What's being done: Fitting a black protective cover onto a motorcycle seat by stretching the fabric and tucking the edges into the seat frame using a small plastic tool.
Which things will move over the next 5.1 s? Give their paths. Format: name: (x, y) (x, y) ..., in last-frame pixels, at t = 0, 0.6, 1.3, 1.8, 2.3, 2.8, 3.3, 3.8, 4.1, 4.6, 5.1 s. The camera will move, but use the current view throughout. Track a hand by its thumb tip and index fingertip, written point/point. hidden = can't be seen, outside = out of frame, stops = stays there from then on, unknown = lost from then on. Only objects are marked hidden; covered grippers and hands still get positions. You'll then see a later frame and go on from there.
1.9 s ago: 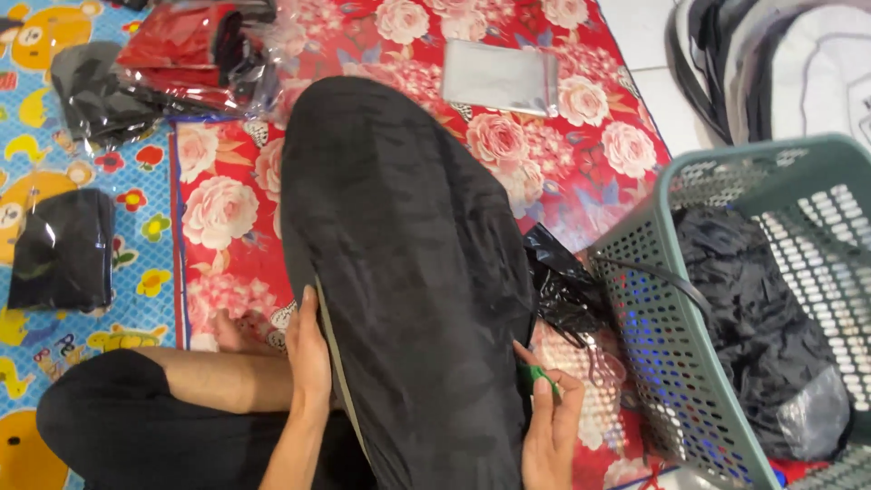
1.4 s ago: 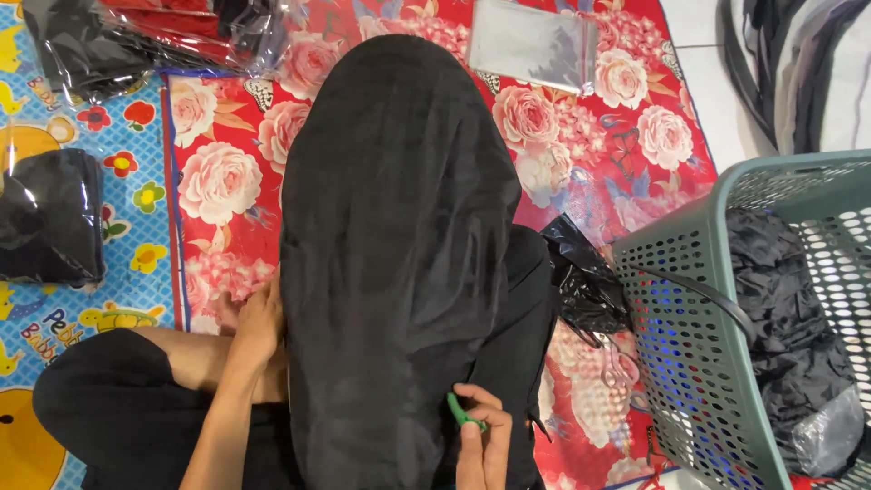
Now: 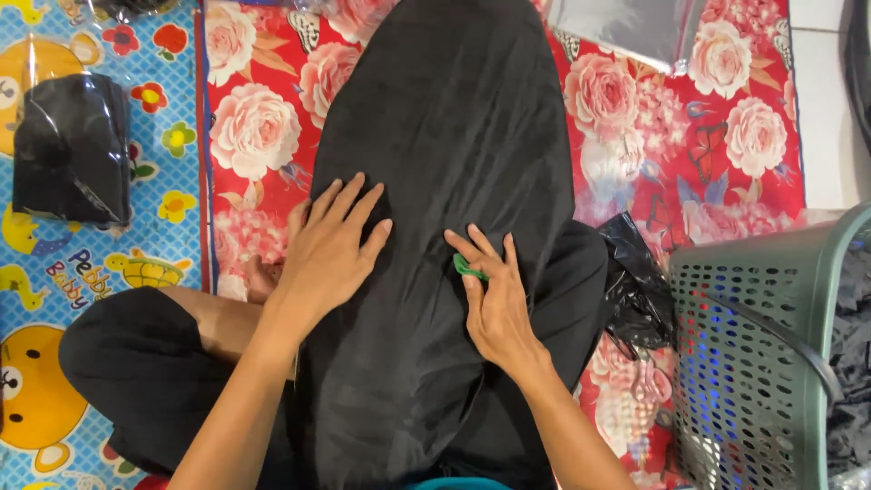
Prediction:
small green plastic tool: (468, 267) (490, 242) (424, 202) (424, 198) (419, 200) (424, 206) (430, 224) (420, 228) (407, 227) (459, 167) (642, 270)
left hand: (383, 221)/(377, 191) (445, 290)/(445, 248) (443, 288)/(441, 251) (441, 290)/(441, 249) (439, 288)/(437, 249) (440, 288)/(439, 247) (440, 288)/(443, 249) (436, 286)/(440, 255) (437, 289)/(437, 257) (444, 301)/(443, 257) (535, 437)/(531, 382)
right hand: (469, 266)/(466, 271) (488, 243)/(486, 233) (431, 209)/(418, 207) (436, 203)/(419, 205) (432, 205)/(418, 206) (437, 210)/(424, 213) (446, 230)/(436, 229) (433, 235)/(420, 235) (423, 231)/(410, 234) (464, 175)/(459, 171) (658, 284)/(660, 275)

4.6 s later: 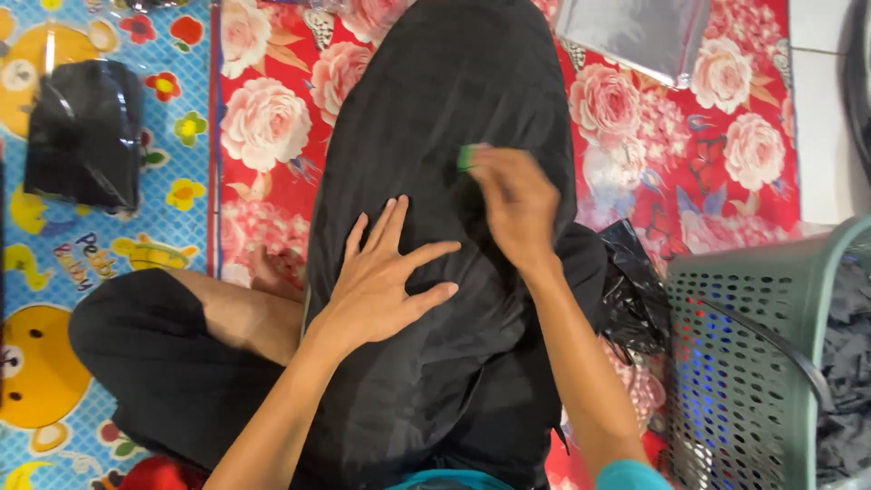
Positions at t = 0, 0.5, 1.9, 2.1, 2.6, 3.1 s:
small green plastic tool: (470, 158) (646, 265) (522, 146) (497, 137) (499, 154) (517, 167)
left hand: (451, 288)/(450, 247) (537, 423)/(533, 372) (522, 226)/(503, 196) (523, 226)/(509, 193) stops
right hand: (474, 166)/(470, 162) (661, 278)/(663, 270) (516, 155)/(521, 149) (499, 139)/(498, 133) (504, 164)/(501, 162) (519, 180)/(516, 176)

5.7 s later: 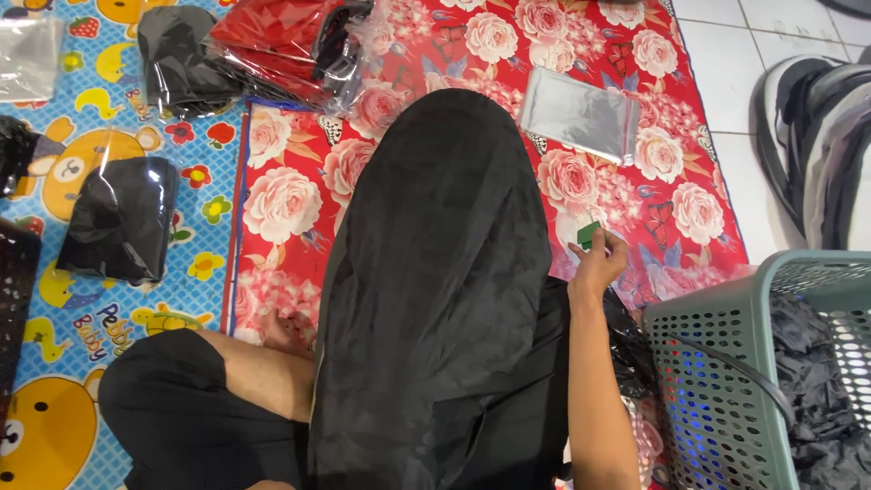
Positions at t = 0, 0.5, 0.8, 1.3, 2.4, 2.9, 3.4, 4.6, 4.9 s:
small green plastic tool: (588, 235) (588, 234) (537, 208) (440, 196) (547, 156) (610, 271) (610, 262) (546, 276) (546, 276)
right hand: (598, 228)/(601, 229) (583, 232)/(593, 229) (538, 212)/(540, 203) (456, 204)/(452, 200) (557, 160)/(556, 154) (618, 275)/(620, 278) (611, 266)/(610, 263) (568, 258)/(587, 248) (500, 432)/(497, 436)

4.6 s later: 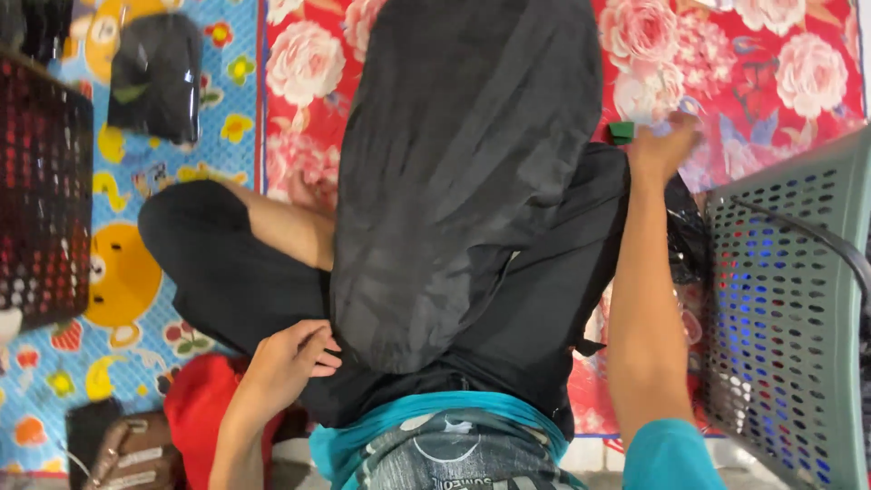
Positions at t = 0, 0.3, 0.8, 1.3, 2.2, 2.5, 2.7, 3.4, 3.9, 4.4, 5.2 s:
black fabric seat cover with olive trim: (460, 157) (460, 157) (442, 165) (452, 151) (441, 186) (443, 166) (456, 154) (464, 128) (459, 147) (445, 158) (444, 181)
dark grey motorcycle seat: (456, 170) (456, 170) (431, 187) (430, 180) (395, 374) stops
left hand: (325, 338)/(335, 334) (317, 341)/(333, 329) (302, 332)/(339, 312) (316, 331)/(361, 308) (312, 363)/(315, 382) (280, 326)/(323, 306) (275, 258)/(308, 240) (280, 245)/(282, 214) (275, 244)/(286, 222) (280, 246)/(297, 240) (306, 247)/(300, 249)
right hand: (641, 134)/(666, 122) (533, 279)/(529, 282) (450, 359)/(444, 328) (474, 336)/(466, 312) (432, 384)/(425, 380) (494, 354)/(472, 331) (537, 294)/(498, 286) (576, 256)/(566, 247) (575, 264)/(565, 250) (472, 287)/(470, 265) (448, 277)/(457, 270)

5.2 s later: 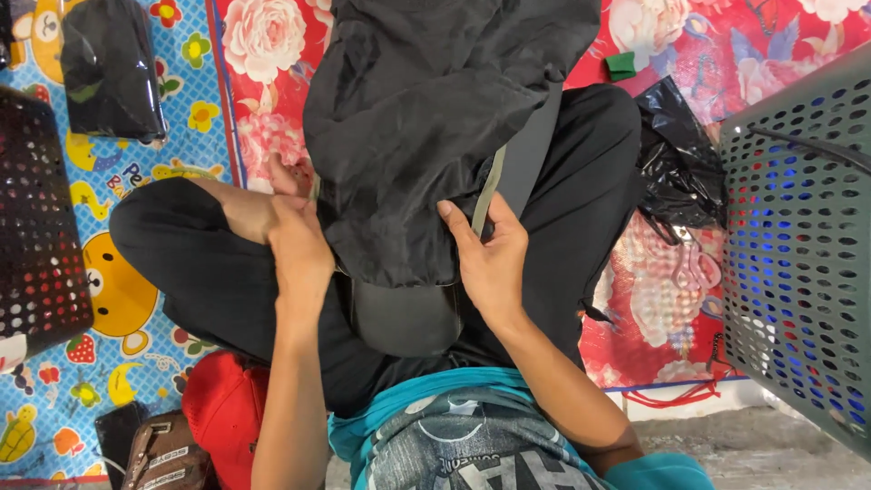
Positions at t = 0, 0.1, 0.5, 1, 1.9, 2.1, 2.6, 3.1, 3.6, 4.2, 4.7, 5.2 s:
black fabric seat cover with olive trim: (435, 122) (428, 128) (423, 128) (413, 136) (421, 121) (420, 119) (425, 122) (427, 122) (418, 126) stops
left hand: (303, 201)/(298, 205) (292, 198)/(289, 201) (295, 203)/(278, 176) (268, 181)/(236, 182) (344, 219)/(328, 201) (405, 254)/(392, 195) (410, 262)/(386, 187) (437, 272)/(408, 189) (441, 274)/(405, 188) (443, 268)/(400, 184) stops
right hand: (446, 208)/(455, 201) (447, 207)/(454, 204) (454, 193)/(470, 208) (440, 222)/(465, 200) (430, 255)/(449, 221) (426, 265)/(449, 218) (445, 270)/(464, 220) (459, 267)/(467, 227) (461, 256)/(469, 233) (448, 264)/(435, 248) (443, 267)/(443, 258) (645, 220)/(666, 185)

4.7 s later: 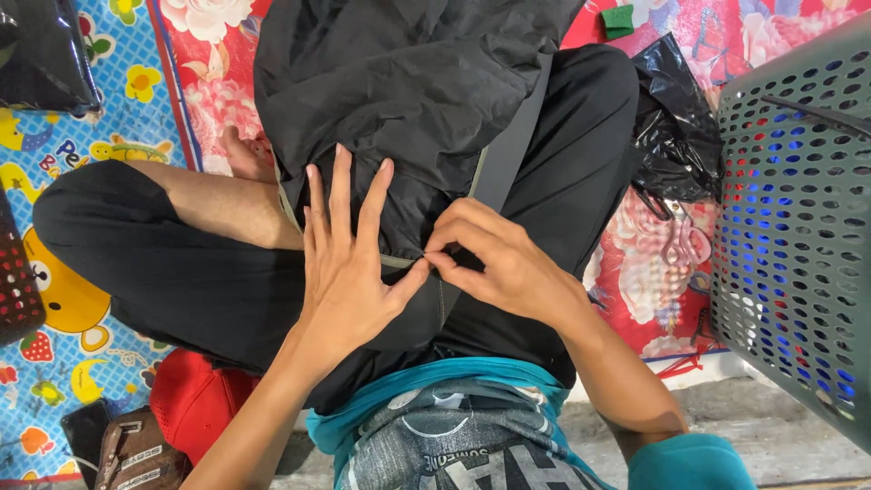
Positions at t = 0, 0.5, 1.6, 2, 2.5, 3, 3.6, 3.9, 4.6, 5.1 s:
black fabric seat cover with olive trim: (401, 95) (402, 91) (399, 57) (396, 59) (390, 64) (395, 73) (395, 69) (388, 71) (390, 65) (390, 63)
small green plastic tool: (618, 20) (618, 20) (430, 175) (387, 203) (382, 208) (368, 203) (389, 211) (396, 198) (368, 214) (365, 203)
left hand: (431, 263)/(384, 165) (436, 259)/(384, 166) (430, 253)/(392, 136) (431, 256)/(390, 137) (431, 257)/(387, 137) (430, 259)/(388, 137) (427, 263)/(377, 134) (432, 259)/(369, 133) (426, 262)/(361, 134) (431, 259)/(362, 131)
right hand: (437, 261)/(437, 252) (653, 204)/(681, 167) (455, 180)/(453, 178) (416, 234)/(397, 219) (416, 237)/(391, 218) (399, 234)/(373, 210) (422, 240)/(392, 221) (427, 234)/(398, 217) (402, 238)/(379, 221) (398, 227)/(377, 206)

